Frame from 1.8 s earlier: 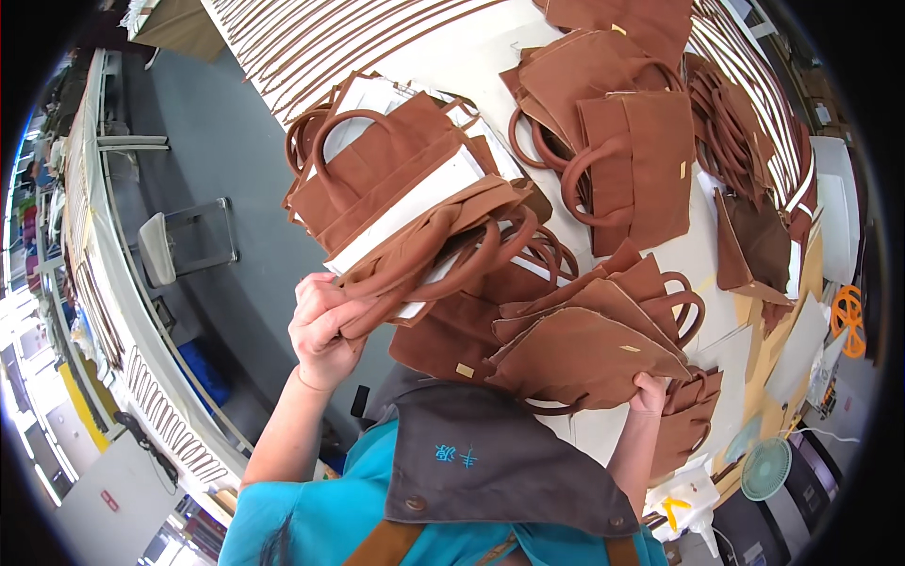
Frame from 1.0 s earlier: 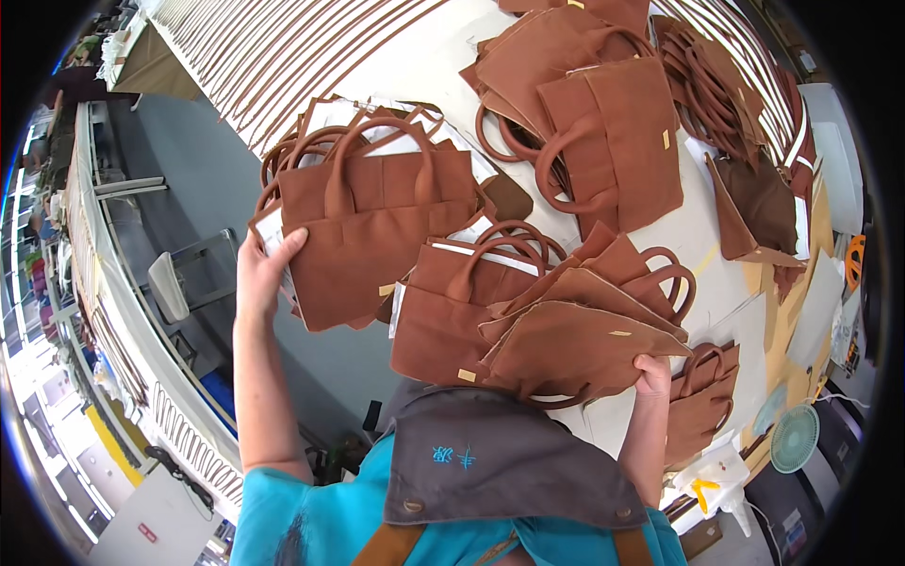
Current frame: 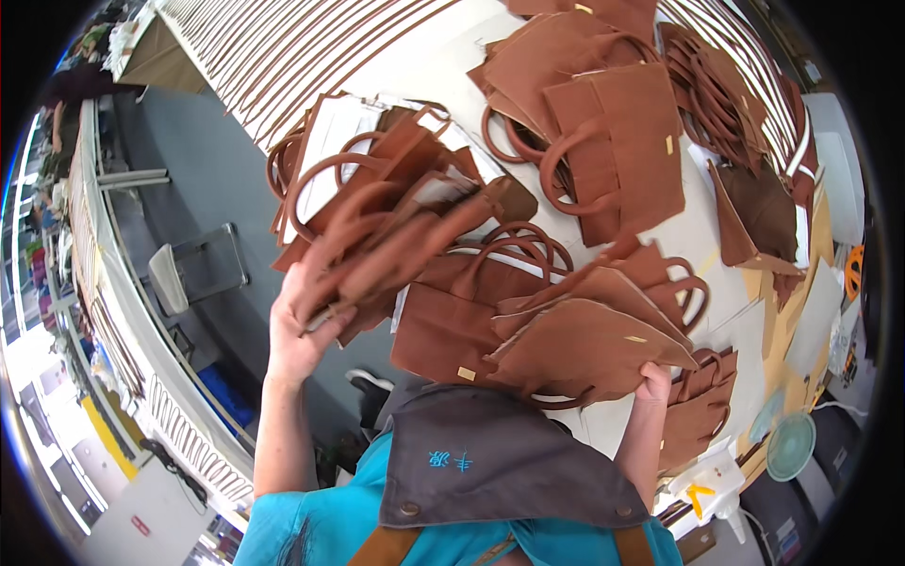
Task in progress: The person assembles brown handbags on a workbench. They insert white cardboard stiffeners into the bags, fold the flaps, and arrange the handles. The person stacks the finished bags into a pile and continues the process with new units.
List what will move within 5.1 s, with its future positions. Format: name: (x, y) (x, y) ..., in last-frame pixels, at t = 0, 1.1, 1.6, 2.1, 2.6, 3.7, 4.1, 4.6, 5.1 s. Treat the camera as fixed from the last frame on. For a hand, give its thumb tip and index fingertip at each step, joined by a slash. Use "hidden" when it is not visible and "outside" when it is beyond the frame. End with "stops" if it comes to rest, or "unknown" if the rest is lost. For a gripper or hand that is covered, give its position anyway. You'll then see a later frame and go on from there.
bunch of brown handbags with white lining: (399, 238) (380, 231) (381, 226) (378, 233) (396, 249) (448, 304) (438, 275) (394, 236) (388, 231)
bunch of brown handbag panels: (594, 333) (650, 315) (637, 310) (631, 307) (681, 282) (312, 179) (318, 165) stops
stack of brown handbags with white trim: (455, 323) (455, 323) (455, 323) (455, 323) (455, 323) (455, 323) (455, 323) (506, 328) (504, 331)
left hand: (344, 315)/(330, 255) (326, 265)/(312, 202) (318, 233)/(302, 188) (315, 257)/(318, 211) (343, 330)/(346, 258) (415, 376)/(417, 307) (389, 349)/(390, 276) (323, 268)/(326, 224) (319, 258)/(326, 223)
right hand: (645, 369)/(648, 330) (690, 363)/(692, 325) (678, 359)/(684, 320) (673, 357)/(683, 319) (717, 345)/(716, 310) (399, 129)/(405, 106) (542, 153)/(535, 140) (554, 351)/(568, 327) (543, 328)/(555, 302)

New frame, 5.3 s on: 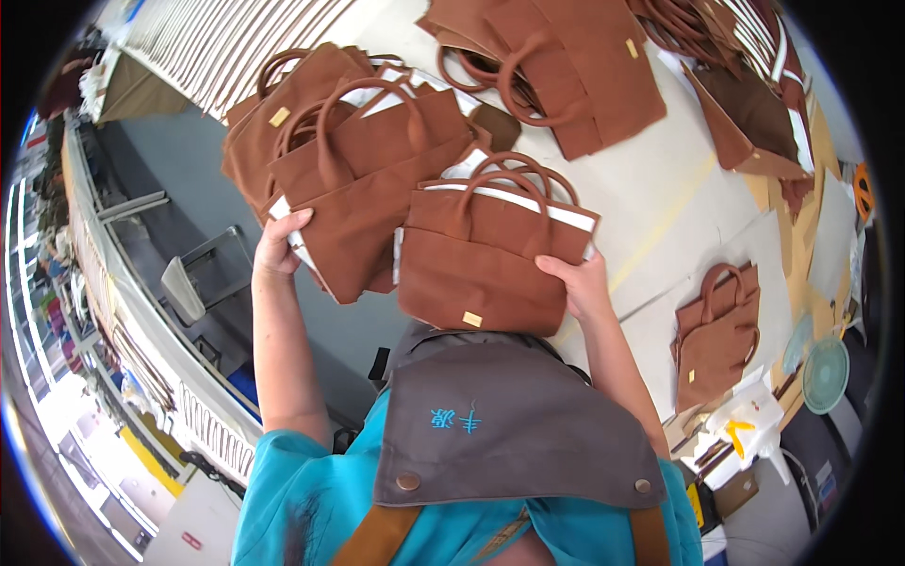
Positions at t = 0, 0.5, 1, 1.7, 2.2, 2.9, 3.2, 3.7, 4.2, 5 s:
bunch of brown handbags with white lining: (361, 184) (337, 148) (258, 106) hidden hidden hidden hidden hidden hidden hidden
stack of brown handbags with white trim: (492, 258) (430, 239) (325, 224) (336, 169) stops
single brown handbag with white stiffener: (580, 68) (580, 68) (580, 68) (580, 68) (587, 57) (657, 165) (665, 193) (666, 219) (670, 281) (629, 290)
left hand: (306, 214)/(312, 185) (314, 217)/(329, 186) (223, 239)/(229, 202) (228, 217)/(224, 207) (513, 78)/(488, 79) (611, 250)/(644, 205) (623, 306)/(658, 267) (621, 330)/(643, 320) (690, 284)/(721, 270) (649, 287)/(672, 274)
right hand: (542, 260)/(554, 228) (513, 206)/(514, 160) (384, 188)/(377, 113) (537, 246)/(534, 227) (609, 227)/(609, 226) (646, 208)/(675, 165) (689, 259)/(680, 225) (671, 279)/(676, 255) (685, 309)/(677, 290) (662, 308)/(647, 291)

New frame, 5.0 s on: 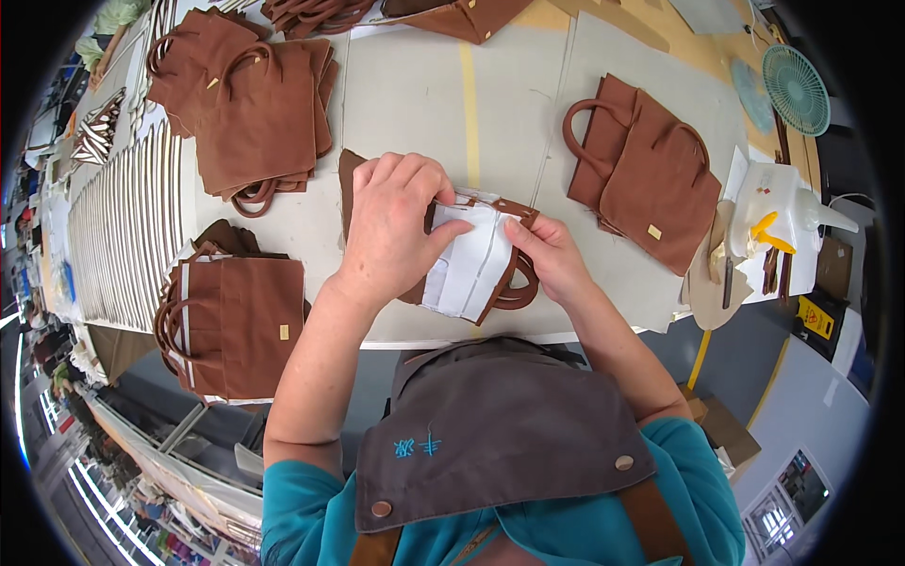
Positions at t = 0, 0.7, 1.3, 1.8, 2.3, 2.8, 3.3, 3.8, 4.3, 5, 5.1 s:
single brown handbag with white stiffener: (441, 243) (440, 257) (438, 264) (439, 264) (437, 258) (432, 262) (431, 261) (431, 264) (430, 268) (427, 264) (425, 261)
left hand: (453, 224)/(442, 199) (448, 252)/(442, 236) (436, 262)/(444, 257) (436, 264)/(445, 259) (435, 278)/(450, 272) (448, 275)/(449, 233) (445, 276)/(442, 236) (444, 280)/(448, 245) (442, 286)/(444, 246) (435, 258)/(444, 229) (434, 254)/(439, 229)
right hand: (510, 220)/(488, 219) (508, 212)/(489, 233) (499, 234)/(480, 242) (488, 250)/(475, 249) (492, 243)/(480, 245) (486, 245)/(473, 247) (485, 250)/(470, 250) (483, 255)/(469, 254) (478, 262)/(463, 261) (483, 243)/(470, 241) (483, 241)/(470, 238)

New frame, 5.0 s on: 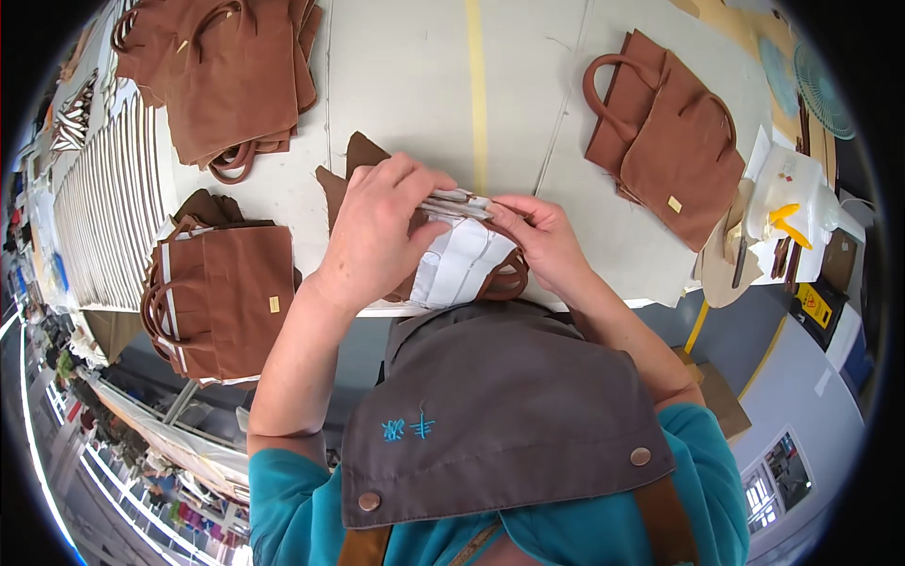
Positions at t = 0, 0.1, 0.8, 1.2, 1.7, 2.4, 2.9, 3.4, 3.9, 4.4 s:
single brown handbag with white stiffener: (427, 233) (425, 230) (419, 246) (415, 253) (404, 267) (398, 255) (390, 240) (396, 224) (401, 229) (399, 237)
left hand: (436, 225)/(447, 194) (435, 221)/(441, 193) (444, 266)/(442, 236) (443, 288)/(449, 253) (431, 312)/(440, 289) (433, 298)/(446, 274) (435, 280)/(448, 257) (439, 270)/(448, 242) (436, 278)/(445, 256) (436, 285)/(446, 262)
right hand: (491, 207)/(475, 203) (490, 204)/(475, 200) (484, 242)/(468, 238) (482, 256)/(468, 252) (485, 273)/(484, 267) (460, 241)/(465, 237) (456, 217)/(463, 209) (463, 209)/(451, 207) (461, 213)/(446, 204) (462, 234)/(438, 216)

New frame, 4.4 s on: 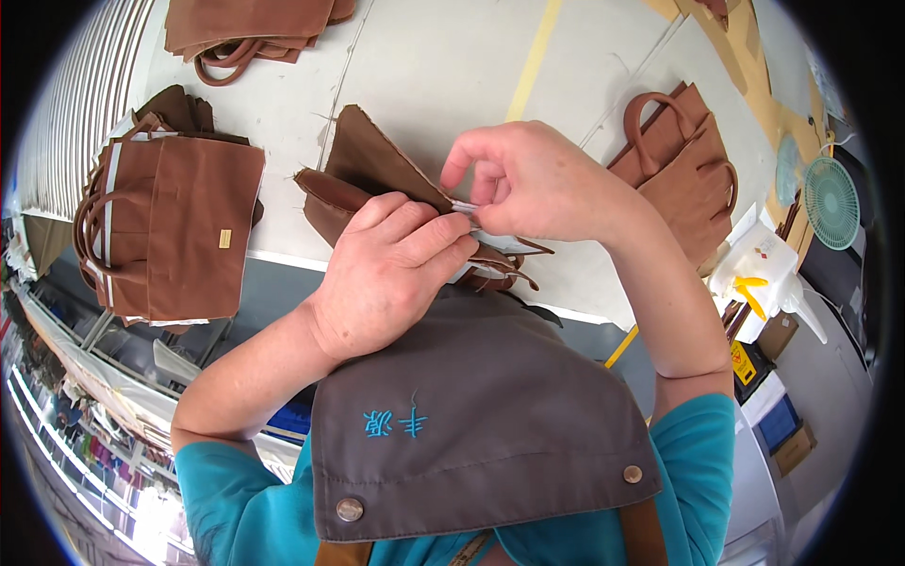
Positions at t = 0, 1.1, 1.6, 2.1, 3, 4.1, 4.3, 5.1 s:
single brown handbag with white stiffener: (414, 198) (416, 241) (398, 245) (414, 253) (453, 249) (441, 257) (441, 257) (448, 259)
left hand: (440, 263)/(463, 242) (445, 193)/(454, 186) (424, 191)/(433, 184) (433, 205)/(434, 204) (435, 219)/(430, 216) (428, 217)/(424, 216) (434, 221)/(425, 217) (416, 217)/(425, 217)
right hand: (490, 218)/(463, 188) (471, 227)/(473, 218) (451, 219)/(449, 204) (468, 234)/(463, 221) (475, 243)/(470, 236) (479, 240)/(467, 231) stops

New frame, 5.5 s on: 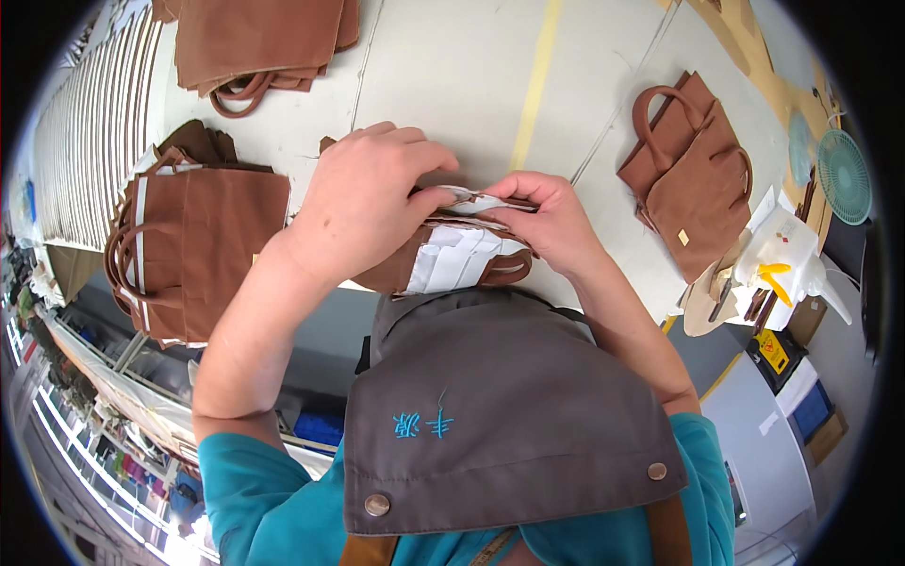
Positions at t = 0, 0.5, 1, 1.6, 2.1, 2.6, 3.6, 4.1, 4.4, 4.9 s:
single brown handbag with white stiffener: (436, 233) (433, 218) (431, 217) (423, 215) (419, 217) (421, 217) (421, 215) (437, 189) (436, 147) (436, 137)
left hand: (439, 191)/(442, 171) (439, 176)/(429, 172) (450, 148)/(442, 144) (432, 146)/(437, 145) (435, 149)/(435, 145) (435, 178)/(430, 161) (439, 151)/(438, 149) (410, 124)/(416, 109) (396, 261)/(400, 249) (422, 245)/(424, 239)
right hand: (484, 214)/(477, 203) (513, 191)/(521, 173) (478, 180)/(490, 165) (478, 179)/(487, 169) (481, 183)/(481, 165) (479, 194)/(481, 169) (462, 179)/(469, 166) (483, 123)/(488, 124) (504, 79)/(507, 78) (505, 70)/(507, 67)

